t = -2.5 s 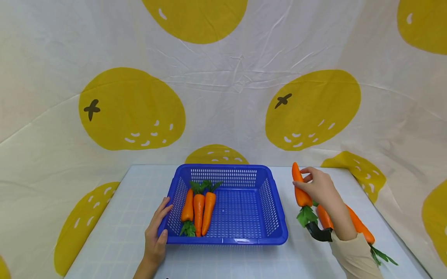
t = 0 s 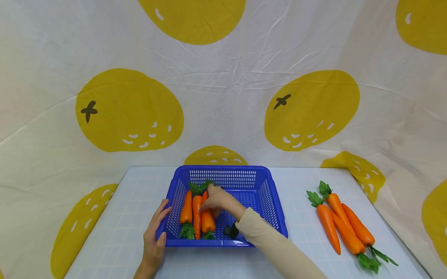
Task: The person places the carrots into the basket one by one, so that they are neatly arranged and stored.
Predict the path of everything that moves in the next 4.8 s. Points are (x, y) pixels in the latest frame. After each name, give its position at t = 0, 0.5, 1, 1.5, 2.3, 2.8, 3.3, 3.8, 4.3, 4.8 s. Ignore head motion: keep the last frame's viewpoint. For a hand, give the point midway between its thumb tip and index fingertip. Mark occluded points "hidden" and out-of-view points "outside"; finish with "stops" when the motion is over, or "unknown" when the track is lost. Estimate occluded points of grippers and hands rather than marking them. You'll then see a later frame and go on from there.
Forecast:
right hand: (202, 202) (203, 202) (201, 204) (203, 209) (210, 196) (230, 188) (278, 183) (322, 185) (332, 203) (330, 214)

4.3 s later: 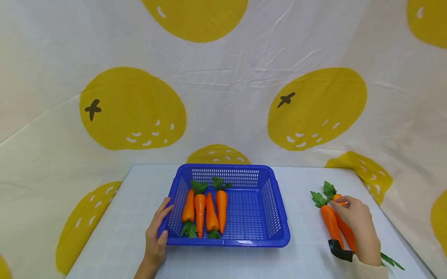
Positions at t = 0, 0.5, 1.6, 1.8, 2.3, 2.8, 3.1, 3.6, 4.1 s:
orange carrot with green leaves: (332, 225) (332, 225) (327, 224) (327, 225) (324, 223) (322, 218) (320, 215) (315, 211) (303, 200)
right hand: (336, 204) (334, 215) (327, 213) (327, 213) (325, 211) (326, 203) (325, 199) (321, 195) (303, 180)

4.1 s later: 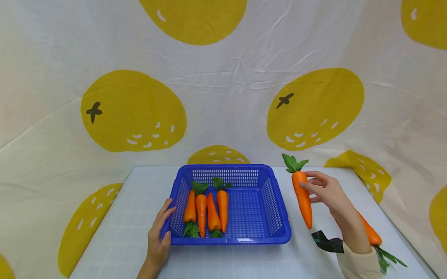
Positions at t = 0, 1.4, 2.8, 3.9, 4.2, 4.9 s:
orange carrot with green leaves: (303, 197) (239, 189) (235, 210) (229, 213) stops
right hand: (303, 179) (236, 195) (233, 222) (229, 216) (229, 207) (250, 188)

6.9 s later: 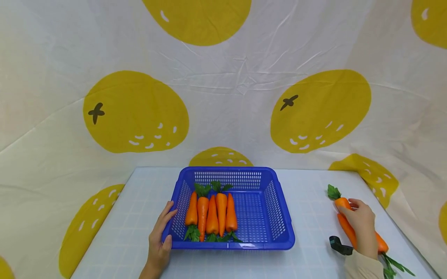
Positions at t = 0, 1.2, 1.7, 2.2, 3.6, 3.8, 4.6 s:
orange carrot with green leaves: (347, 213) (346, 209) (345, 203) (332, 194) (292, 185) (285, 181) (244, 184)
right hand: (348, 204) (349, 200) (348, 191) (339, 181) (299, 166) (291, 163) (245, 171)

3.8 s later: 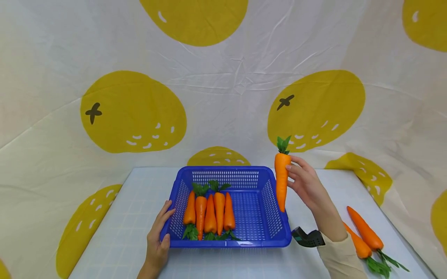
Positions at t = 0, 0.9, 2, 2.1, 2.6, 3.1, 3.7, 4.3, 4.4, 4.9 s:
orange carrot with green leaves: (281, 179) (242, 183) (240, 203) (240, 203) (240, 209) stops
right hand: (288, 162) (243, 170) (237, 191) (237, 192) (237, 198) (236, 199) (237, 197) (238, 186) (238, 184) (246, 167)

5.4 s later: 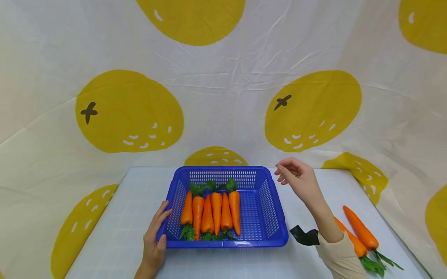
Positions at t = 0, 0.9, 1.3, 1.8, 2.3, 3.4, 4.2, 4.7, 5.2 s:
orange carrot with green leaves: (361, 229) (361, 229) (361, 229) (361, 227) (362, 224) (346, 196) (317, 181) (296, 172) (272, 168)
right hand: (278, 168) (352, 217) (364, 227) (365, 236) (367, 234) (352, 203) (326, 183) (303, 172) (278, 165)

